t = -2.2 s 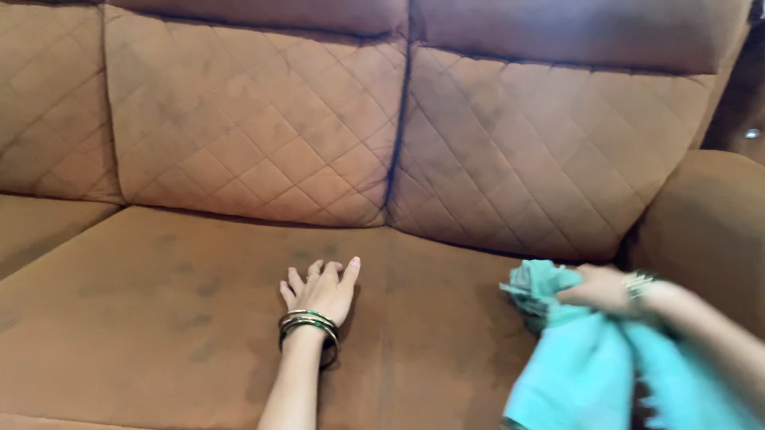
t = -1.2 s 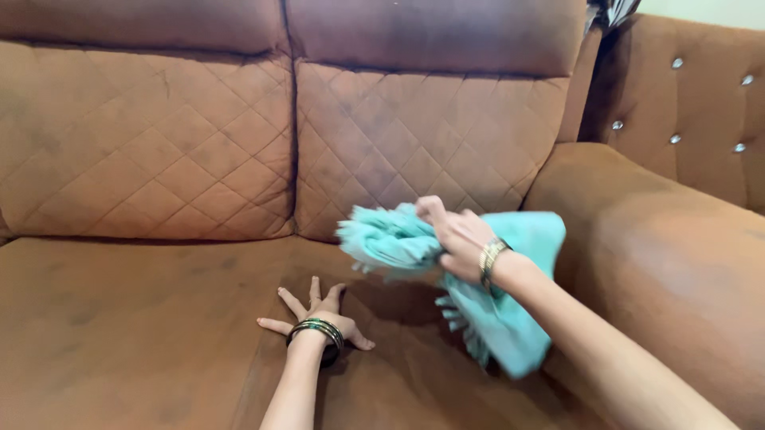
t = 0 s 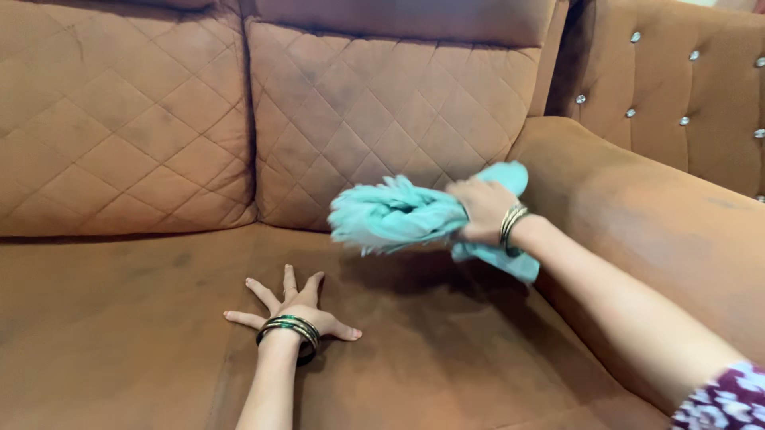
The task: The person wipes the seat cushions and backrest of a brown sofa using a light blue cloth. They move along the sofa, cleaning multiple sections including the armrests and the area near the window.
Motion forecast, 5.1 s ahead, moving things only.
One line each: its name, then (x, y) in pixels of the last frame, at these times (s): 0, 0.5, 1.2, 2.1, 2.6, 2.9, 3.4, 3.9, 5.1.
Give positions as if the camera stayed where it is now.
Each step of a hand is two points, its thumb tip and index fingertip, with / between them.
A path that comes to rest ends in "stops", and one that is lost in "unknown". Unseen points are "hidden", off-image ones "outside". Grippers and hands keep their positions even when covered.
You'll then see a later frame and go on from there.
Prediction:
light blue fringed cloth: (424, 219) (431, 242) (553, 319) (470, 286) (356, 274) (305, 289) (269, 328) (229, 403) (90, 405)
left hand: (357, 340)/(317, 273) (353, 341)/(312, 273) (367, 393)/(330, 321) (252, 327)/(231, 315) (158, 302)/(182, 309) (90, 311)/(138, 311) outside outside outside
right hand: (454, 239)/(456, 212) (450, 255)/(467, 235) (543, 317)/(542, 308) (423, 260)/(434, 233) (310, 255)/(322, 212) (316, 308)/(284, 274) (230, 312)/(212, 276) (248, 345)/(232, 339) outside/(34, 372)

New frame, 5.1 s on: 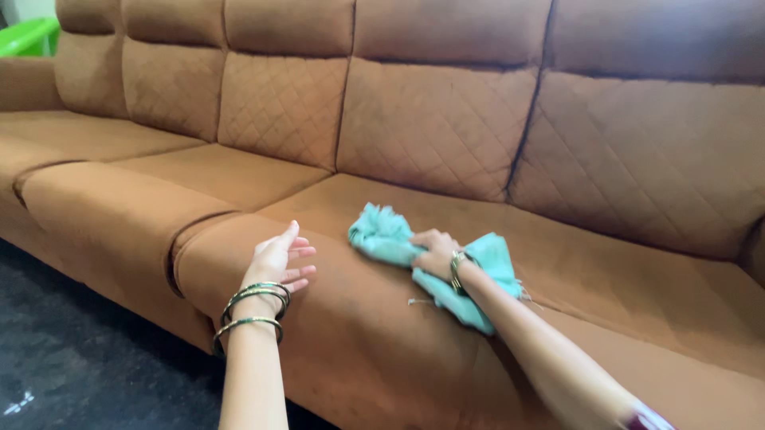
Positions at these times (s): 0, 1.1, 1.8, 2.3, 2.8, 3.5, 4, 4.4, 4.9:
light blue fringed cloth: (424, 260) (658, 366) (547, 273) (685, 298) outside outside (704, 300) (691, 356) outside
left hand: (291, 223)/(304, 241) (430, 234)/(423, 253) (536, 312)/(494, 278) (536, 313)/(499, 279) (532, 309)/(504, 288) (530, 316)/(505, 290) (550, 334)/(521, 274) (621, 352)/(628, 306) outside/(615, 414)
right hand: (412, 262)/(406, 236) (679, 348)/(648, 335) (567, 304)/(551, 252) (751, 335)/(759, 325) outside outside (743, 340)/(712, 284) outside/(744, 354) outside

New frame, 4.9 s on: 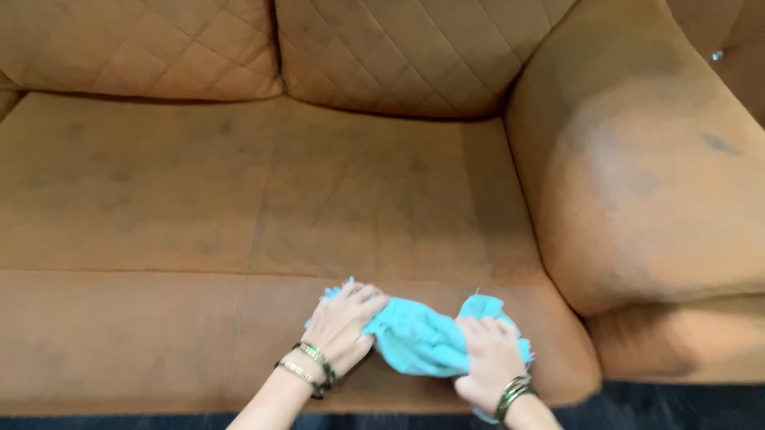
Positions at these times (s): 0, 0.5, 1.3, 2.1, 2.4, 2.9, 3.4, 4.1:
light blue fringed cloth: (421, 338) (427, 292) outside (345, 359) outside (187, 285) (237, 409) (183, 389)
left hand: (363, 332)/(380, 307) (356, 313)/(372, 274) outside (276, 389)/(308, 352) outside (117, 313)/(140, 273) outside outside
right hand: (466, 377)/(455, 327) (492, 309)/(480, 270) outside/(505, 402) (399, 401)/(374, 344) outside/(356, 412) (285, 312)/(244, 256) (294, 412)/(245, 406) (211, 420)/(178, 406)

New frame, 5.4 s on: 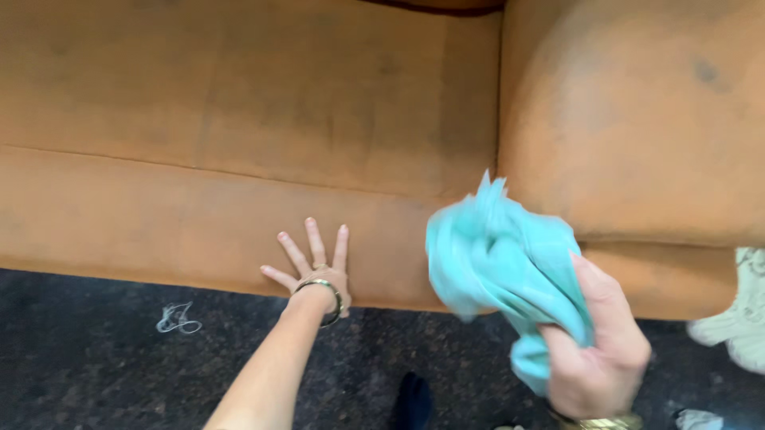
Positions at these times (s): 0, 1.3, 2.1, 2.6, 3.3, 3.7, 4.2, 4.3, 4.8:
light blue fringed cloth: (508, 269) (461, 199) (177, 282) (161, 217) (358, 278) (214, 319) outside outside outside
left hand: (343, 309)/(342, 227) (278, 296)/(287, 229) (39, 265)/(90, 262) outside/(44, 367) (3, 413)/(43, 412) (79, 392)/(120, 388) unknown
right hand: (544, 316)/(565, 257) (435, 271)/(466, 232) (189, 312)/(150, 265) (165, 300)/(120, 282) (324, 299)/(321, 291) (229, 336)/(191, 292) (69, 248)/(101, 222) outside outside

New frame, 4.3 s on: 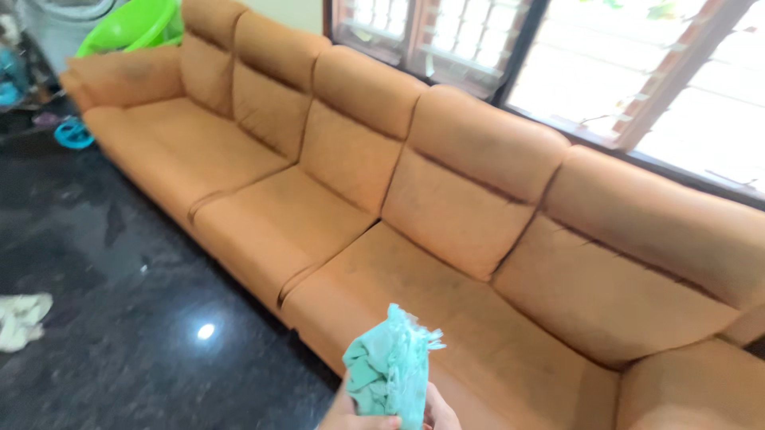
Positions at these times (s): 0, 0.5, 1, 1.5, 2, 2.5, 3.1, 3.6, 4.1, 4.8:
light blue fringed cloth: (392, 368) (430, 317) (590, 288) (650, 185) (629, 230) outside outside (717, 234) (642, 239) (646, 251)
left hand: (393, 416)/(390, 346) (409, 307)/(422, 286) (597, 310)/(586, 279) (525, 256)/(510, 239) (587, 231)/(582, 202) (591, 243)/(592, 193) (592, 243)/(590, 192) (591, 245)/(590, 194) (581, 247)/(578, 201) (618, 200)/(617, 203)
right hand: (418, 376)/(410, 359) (470, 332)/(458, 310) (588, 303)/(606, 274) (624, 192)/(669, 160) (633, 220)/(627, 201) (728, 263)/(760, 248) (764, 339)/outside (729, 251)/(722, 201) (673, 217)/(679, 228) (662, 202)/(681, 226)

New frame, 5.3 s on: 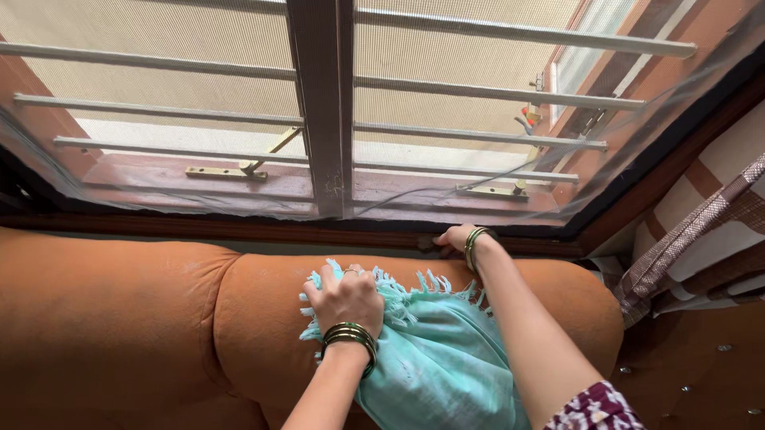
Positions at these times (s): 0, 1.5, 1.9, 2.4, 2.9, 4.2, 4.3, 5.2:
light blue fringed cloth: (430, 349) (430, 354) (429, 353) (428, 354) (427, 355) (518, 317) (599, 332) (573, 357)
left hand: (360, 286)/(364, 288) (363, 290)/(365, 290) (364, 291)/(364, 292) (364, 291)/(365, 291) (364, 294)/(365, 293) (405, 384)/(367, 280) (394, 402)/(370, 281) (388, 407)/(366, 280)
right hand: (434, 240)/(441, 251) (412, 250)/(454, 240) (419, 245)/(453, 247) (420, 246)/(452, 248) (419, 246)/(451, 246) (531, 306)/(525, 276) (600, 294)/(618, 267) (597, 342)/(622, 323)

